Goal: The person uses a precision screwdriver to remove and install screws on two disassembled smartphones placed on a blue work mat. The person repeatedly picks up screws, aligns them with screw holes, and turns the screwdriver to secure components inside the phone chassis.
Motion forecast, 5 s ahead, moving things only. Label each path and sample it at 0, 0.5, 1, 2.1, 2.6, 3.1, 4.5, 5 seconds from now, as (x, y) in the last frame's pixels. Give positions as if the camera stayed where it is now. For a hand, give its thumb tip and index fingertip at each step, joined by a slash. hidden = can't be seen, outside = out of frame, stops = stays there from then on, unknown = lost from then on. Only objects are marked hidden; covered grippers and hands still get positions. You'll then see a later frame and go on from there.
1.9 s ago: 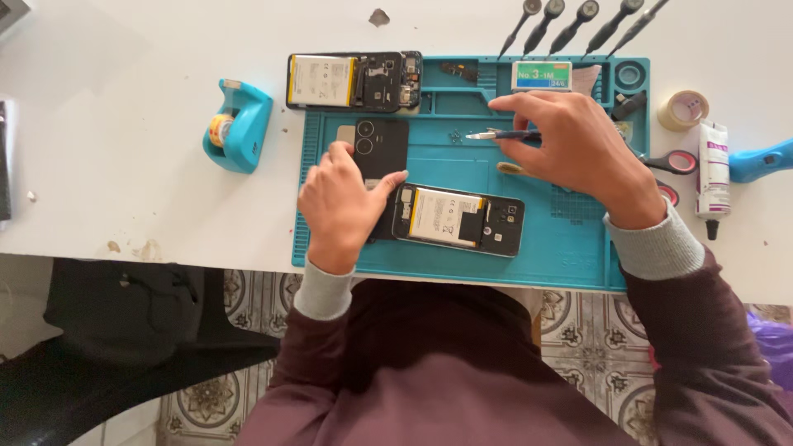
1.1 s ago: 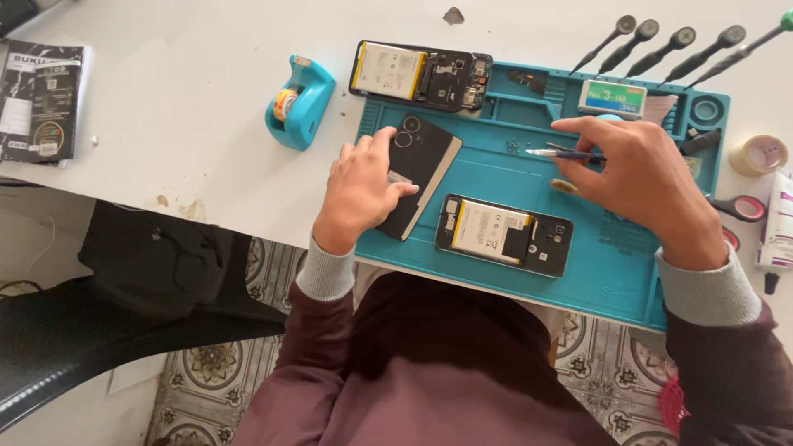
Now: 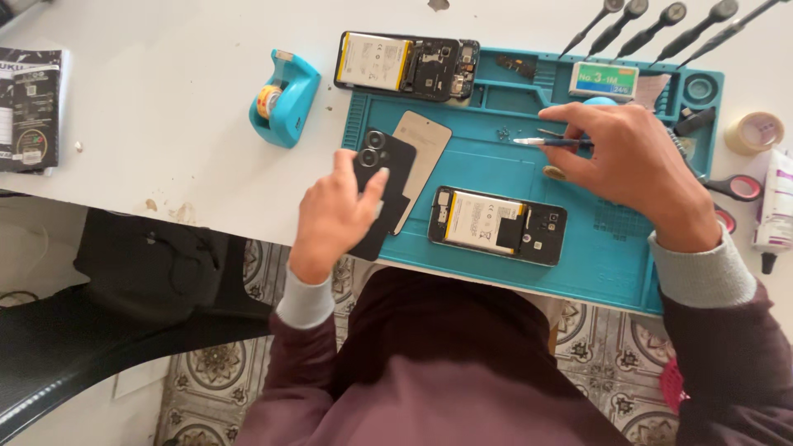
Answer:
black phone back cover: (379, 195) (431, 159) (419, 158) (365, 146) (377, 188) (381, 183) (386, 62) (395, 79)
silver-backed phone screen panel: (419, 155) (419, 155) (433, 181) hidden (369, 191) hidden hidden hidden
blue-handled craft knife: (559, 142) (580, 147) (559, 146) (554, 160) (549, 166) (543, 166) (549, 163) (546, 153)
left hand: (384, 173)/(355, 159) (446, 163)/(399, 138) (434, 187)/(381, 146) (412, 155)/(363, 122) (422, 190)/(368, 163) (433, 182)/(379, 167) (352, 109)/(371, 8) (350, 113)/(390, 39)
right hand: (546, 150)/(545, 113) (568, 156)/(566, 120) (550, 154)/(550, 119) (542, 165)/(543, 127) (543, 170)/(543, 133) (537, 171)/(538, 136) (538, 169)/(536, 132) (537, 163)/(539, 127)

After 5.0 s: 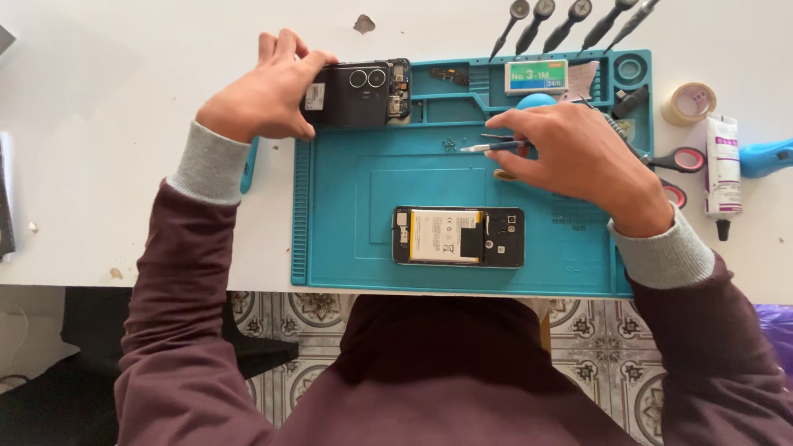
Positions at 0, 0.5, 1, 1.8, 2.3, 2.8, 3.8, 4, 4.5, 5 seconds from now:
black phone back cover: (343, 97) (344, 87) (306, 133) stops
blue-handled craft knife: (502, 146) (488, 148) (586, 148) (618, 184) stops
grey precision screwdriver: (618, 131) (618, 131) (618, 131) (634, 139) (515, 150) (445, 137) (466, 105) (472, 101) (479, 98) (478, 103)
left hand: (306, 138)/(333, 58) (345, 143)/(324, 25) (457, 257)/(451, 193) (407, 172)/(402, 133) (415, 211)/(398, 193) (420, 139)/(421, 131) (439, 169)/(423, 174) (464, 179)/(443, 155) (460, 155)/(447, 149) (460, 157)/(444, 148)
right hand: (499, 157)/(495, 121) (497, 158)/(486, 144) (601, 165)/(598, 152) (657, 176)/(676, 169) (517, 188)/(528, 156) (443, 151)/(435, 104) (463, 133)/(454, 71) (471, 123)/(478, 59) (475, 122)/(495, 68) (473, 126)/(496, 73)

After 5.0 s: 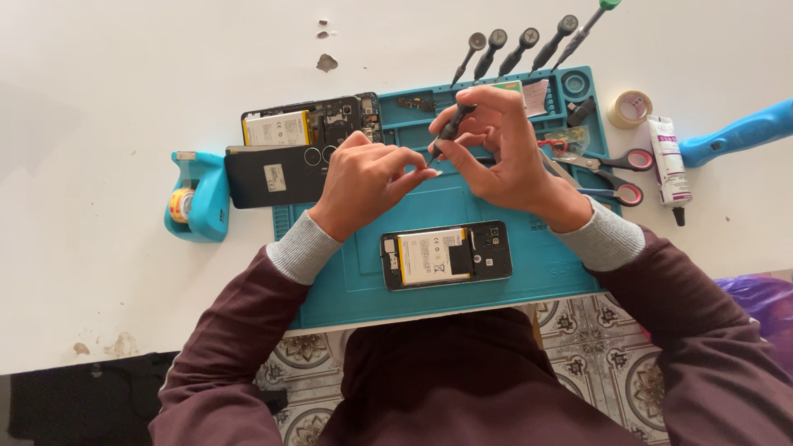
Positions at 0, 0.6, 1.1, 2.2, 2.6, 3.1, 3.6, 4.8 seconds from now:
grey precision screwdriver: (451, 126) (453, 126) (441, 149) (480, 113) (472, 158) (471, 160) (469, 158) (521, 205)
left hand: (434, 177)/(417, 171) (432, 174)/(419, 167) (419, 162)/(415, 161) (424, 162)/(420, 164) (414, 163)/(418, 170) (418, 166)/(421, 173) (420, 168)/(424, 175) (450, 279)/(472, 248)
right hand: (444, 147)/(462, 96) (445, 146)/(465, 98) (439, 171)/(431, 127) (469, 123)/(507, 75) (463, 175)/(514, 149) (463, 173)/(505, 146) (459, 173)/(504, 144) (515, 214)/(551, 192)

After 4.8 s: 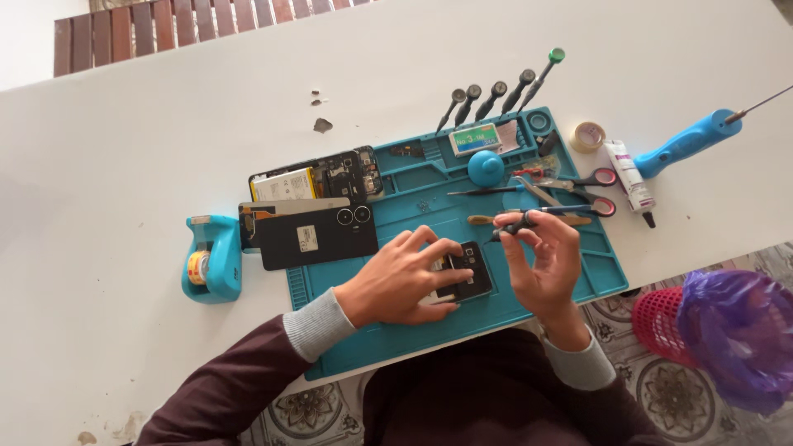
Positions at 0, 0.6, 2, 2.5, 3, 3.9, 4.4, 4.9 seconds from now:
grey precision screwdriver: (509, 228) (503, 232) (492, 239) (500, 234) (495, 215) (480, 173) (518, 204) (520, 242)
left hand: (455, 307)/(471, 274) (458, 311)/(471, 279) (457, 309)/(470, 276) (458, 308)/(470, 275) (458, 307)/(473, 275) (457, 306)/(471, 276) (459, 295)/(461, 261) (471, 316)/(472, 283)
right hand: (505, 237)/(533, 213) (498, 239)/(525, 215) (499, 242)/(502, 217) (487, 238)/(515, 220) (491, 225)/(528, 208) (477, 171)/(505, 151) (516, 209)/(556, 182) (519, 250)/(544, 204)

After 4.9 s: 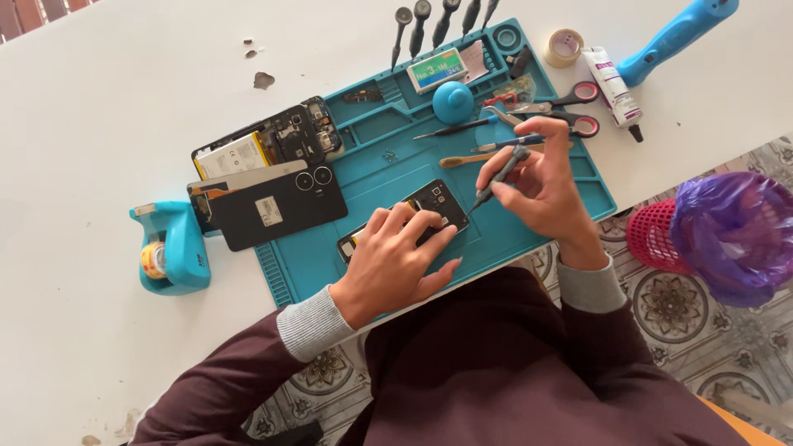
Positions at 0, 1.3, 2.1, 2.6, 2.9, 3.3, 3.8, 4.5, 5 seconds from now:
grey precision screwdriver: (498, 177) (506, 172) (495, 187) (465, 214) (463, 212) (460, 208) (440, 215) (445, 213) (466, 191)
open phone with white battery and black inner cover: (404, 227) (403, 229) (404, 227) (400, 227) (403, 227) (399, 225) (382, 225) stops
left hand: (454, 263)/(451, 230) (451, 256)/(461, 228) (449, 254)/(456, 228) (447, 255)/(447, 231) (440, 246)/(437, 207) (439, 245)/(432, 192) (417, 248)/(407, 202) (420, 244)/(401, 201) (404, 210)/(384, 172)
right hand: (498, 186)/(520, 131) (498, 180)/(522, 131) (482, 193)/(495, 165) (449, 224)/(454, 207) (456, 231)/(438, 205) (451, 228)/(446, 190) (439, 239)/(437, 203) (443, 227)/(449, 200) (463, 198)/(489, 169)

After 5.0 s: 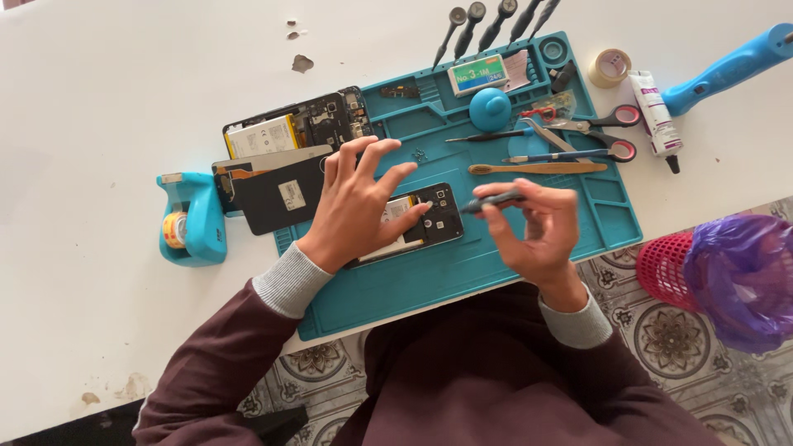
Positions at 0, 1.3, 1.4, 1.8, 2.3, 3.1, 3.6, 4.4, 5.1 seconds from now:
grey precision screwdriver: (492, 201) (473, 191) (477, 192) (479, 201) (474, 204) (454, 184) (447, 182) (445, 176) (440, 184)
left hand: (424, 212)/(409, 170) (423, 203)/(413, 159) (426, 208)/(415, 169) (428, 212)/(419, 196) (424, 212)/(417, 204) (439, 233)/(424, 164) (442, 233)/(414, 145) (441, 232)/(415, 148) (441, 232)/(419, 150)
right hand: (487, 208)/(519, 181) (476, 197)/(503, 186) (483, 201)/(518, 182) (485, 206)/(524, 184) (479, 212)/(514, 188) (445, 189)/(467, 181) (440, 188)/(458, 179) (441, 183)/(454, 174) (433, 195)/(452, 180)

